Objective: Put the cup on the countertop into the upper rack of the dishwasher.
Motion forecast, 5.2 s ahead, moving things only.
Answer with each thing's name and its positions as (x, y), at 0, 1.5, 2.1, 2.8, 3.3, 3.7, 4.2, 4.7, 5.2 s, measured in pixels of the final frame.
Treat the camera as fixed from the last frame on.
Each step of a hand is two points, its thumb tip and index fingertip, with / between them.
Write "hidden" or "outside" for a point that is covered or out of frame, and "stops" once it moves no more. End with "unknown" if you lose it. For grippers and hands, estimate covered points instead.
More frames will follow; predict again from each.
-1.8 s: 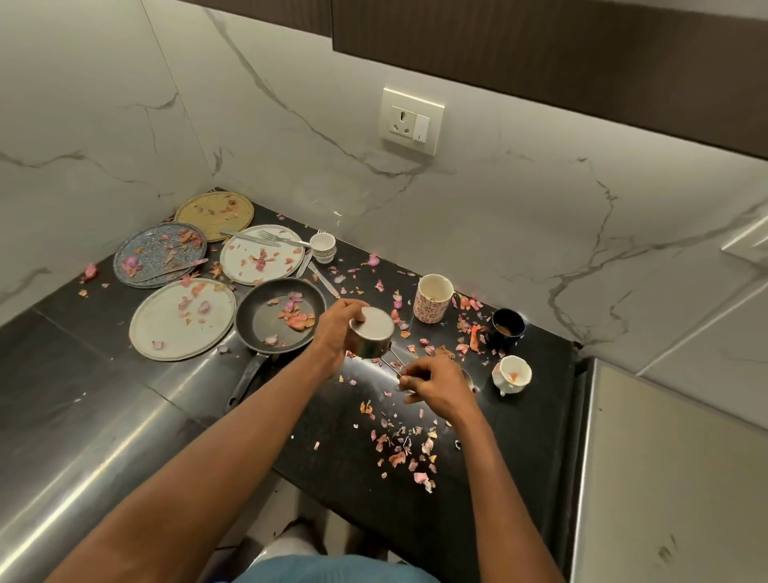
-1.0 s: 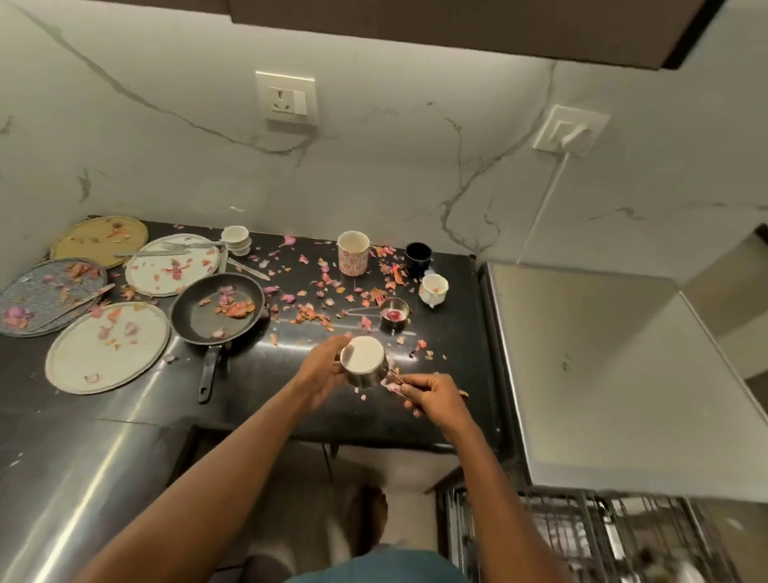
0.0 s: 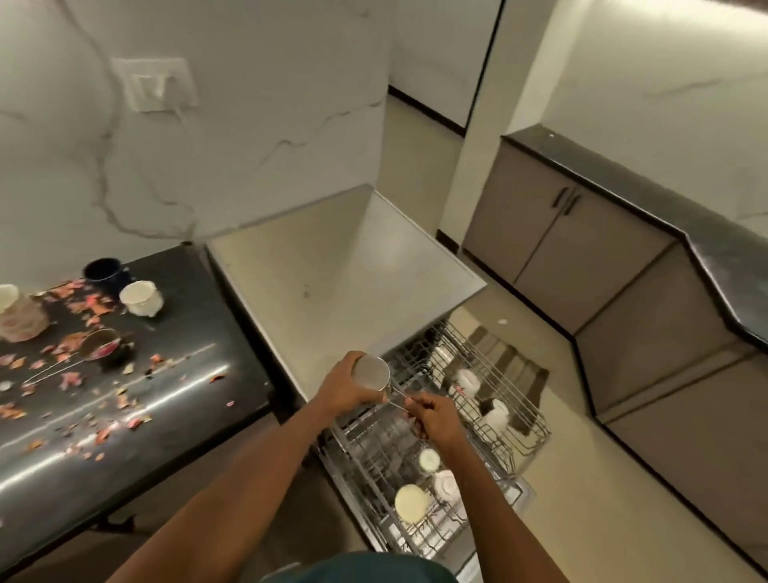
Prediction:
larger steel measuring cup: (370, 375) (421, 385) (414, 392) stops
left hand: (386, 399)/(370, 360) (423, 394)/(427, 373) (416, 403)/(419, 375) (413, 401)/(415, 376) (411, 402)/(412, 374) (412, 402)/(409, 371) (407, 415)/(402, 414) (375, 425)/(373, 430) (246, 453)/(249, 462)
right hand: (408, 406)/(401, 409) (444, 420)/(446, 415) (435, 423)/(438, 420) (430, 424)/(429, 417) (429, 426)/(427, 420) (441, 437)/(439, 433) (458, 433)/(450, 427) (421, 434)/(416, 440) (286, 426)/(297, 441)

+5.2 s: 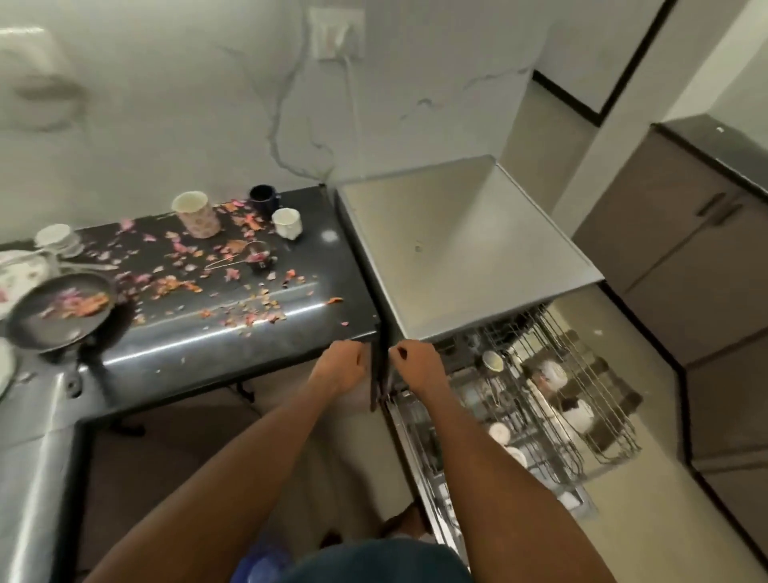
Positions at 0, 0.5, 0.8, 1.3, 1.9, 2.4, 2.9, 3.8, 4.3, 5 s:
smaller steel measuring cup: (257, 256) (257, 256) (257, 256) (257, 256) (257, 256) (252, 247) (228, 236) (276, 325) (349, 388) (479, 429)
left hand: (357, 361)/(359, 367) (216, 384)/(222, 393) (211, 370)/(212, 380) (208, 299)/(210, 292) (225, 265)/(205, 250) (247, 279)/(251, 274) (248, 274)/(255, 272) (269, 315)/(265, 315) (344, 380)/(345, 374) (494, 432)/(486, 414)
right hand: (392, 349)/(397, 364) (257, 372)/(268, 380) (244, 351)/(253, 364) (253, 289)/(249, 295) (255, 266)/(250, 270) (246, 258)/(237, 268) (237, 255)/(233, 259) (293, 331)/(292, 332) (382, 404)/(377, 402) (517, 470)/(509, 463)

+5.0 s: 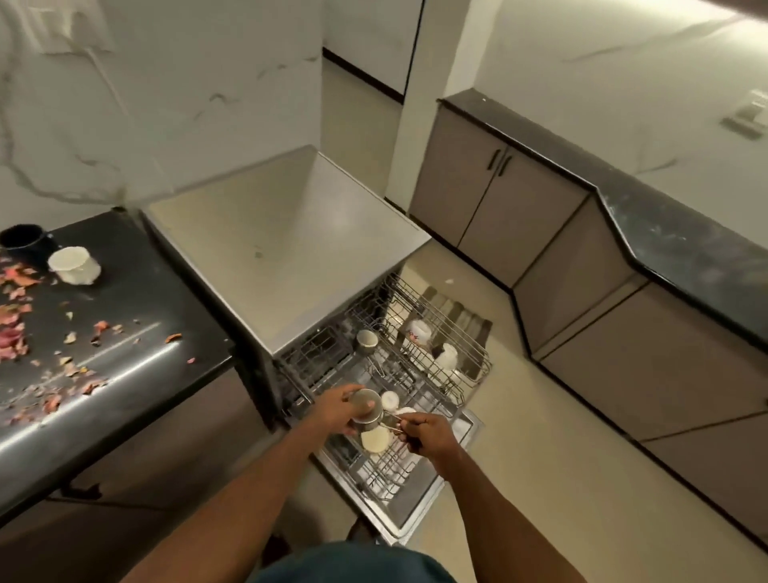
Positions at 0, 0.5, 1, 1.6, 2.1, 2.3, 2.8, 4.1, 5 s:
smaller steel measuring cup: (365, 409) (408, 414) (434, 404) (411, 367) (407, 377) (405, 378) (411, 370) (402, 377) (402, 377)
left hand: (374, 407)/(366, 393) (411, 438)/(415, 400) (436, 424)/(446, 391) (407, 377)/(414, 358) (409, 385)/(412, 367) (404, 390)/(412, 368) (415, 380)/(413, 357) (279, 375)/(280, 383) (51, 429)/(64, 434)
right hand: (404, 430)/(397, 428) (443, 444)/(436, 440) (466, 441)/(465, 441) (437, 402)/(435, 396) (426, 405)/(430, 404) (423, 408)/(429, 406) (435, 405)/(436, 402) (316, 357)/(318, 367) (109, 388)/(119, 394)

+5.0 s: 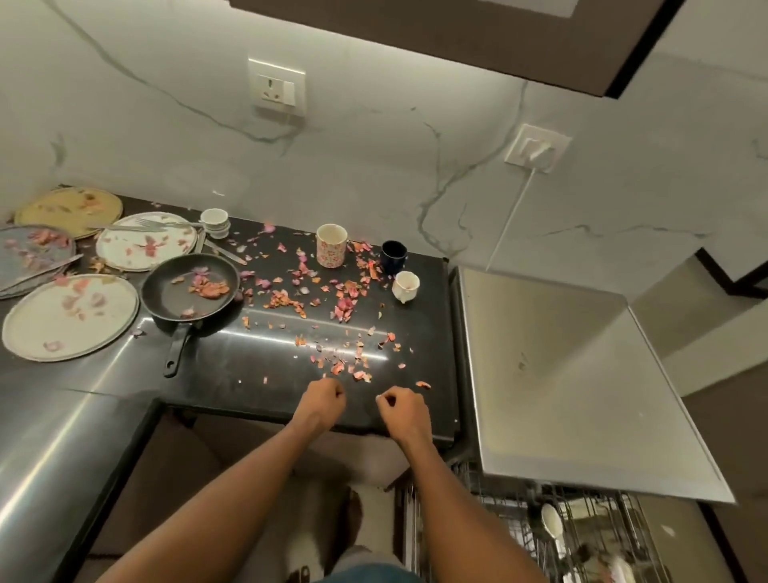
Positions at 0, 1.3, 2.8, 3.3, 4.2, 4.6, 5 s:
small white cup: (406, 286) (358, 287) (358, 426) (423, 503) outside outside (556, 581)
left hand: (337, 396)/(340, 407) (327, 298)/(332, 308) (372, 440)/(356, 417) (433, 520)/(414, 483) outside outside (565, 575)/(557, 569)
right hand: (380, 398)/(379, 406) (353, 287)/(367, 278) (353, 462)/(372, 427) (414, 538)/(435, 500) outside outside outside

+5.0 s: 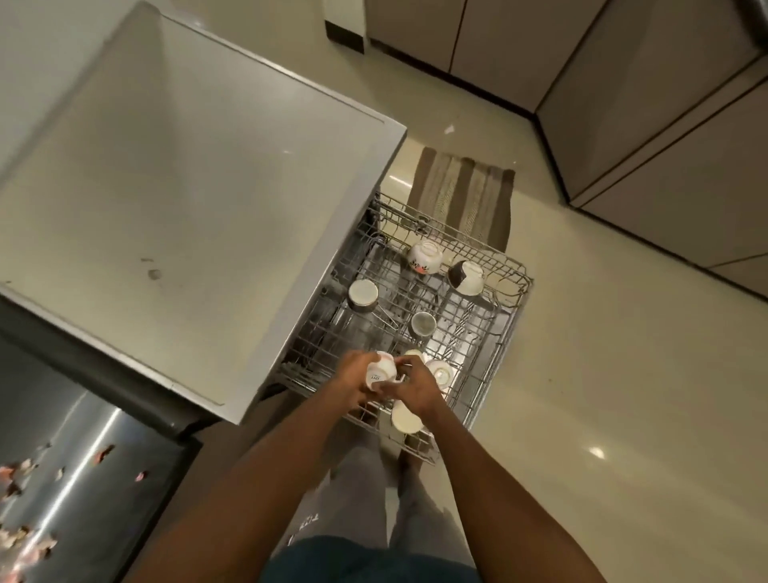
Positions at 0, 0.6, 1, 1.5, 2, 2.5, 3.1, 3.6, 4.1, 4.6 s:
small white cup: (382, 370) (380, 344) (385, 342) stops
left hand: (381, 360)/(377, 358) (386, 333)/(384, 338) (387, 334)/(389, 335) (387, 336)/(386, 340) (389, 335)/(385, 344) (380, 333)/(376, 345) (357, 380)/(359, 390) (260, 479)/(268, 505) outside outside
right hand: (375, 391)/(395, 367) (374, 353)/(392, 338) (382, 351)/(396, 334) (380, 351)/(390, 340) (391, 352)/(393, 345) (394, 355)/(394, 347) (386, 381)/(378, 380) (293, 489)/(303, 489) outside/(60, 572) outside

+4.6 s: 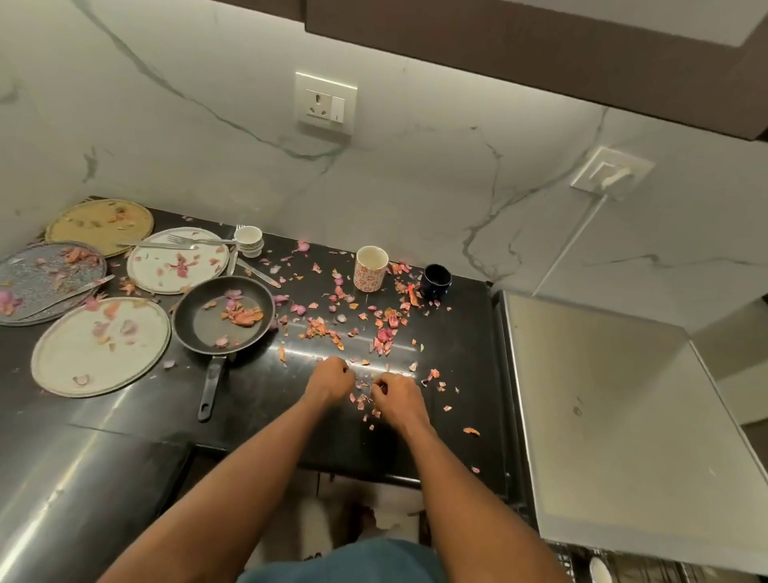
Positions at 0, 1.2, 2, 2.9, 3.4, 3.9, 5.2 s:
dark blue mug: (436, 281) (435, 277) (393, 303) (392, 315) (433, 383) (490, 491) outside
left hand: (346, 376)/(345, 389) (375, 328)/(381, 334) (387, 328)/(367, 320) (406, 341)/(392, 303) (439, 424)/(434, 376) (519, 474)/(500, 480) outside
right hand: (375, 386)/(374, 395) (438, 290)/(439, 277) (408, 302)/(406, 300) (419, 322)/(410, 321) (441, 386)/(435, 391) (513, 498)/(505, 494) outside

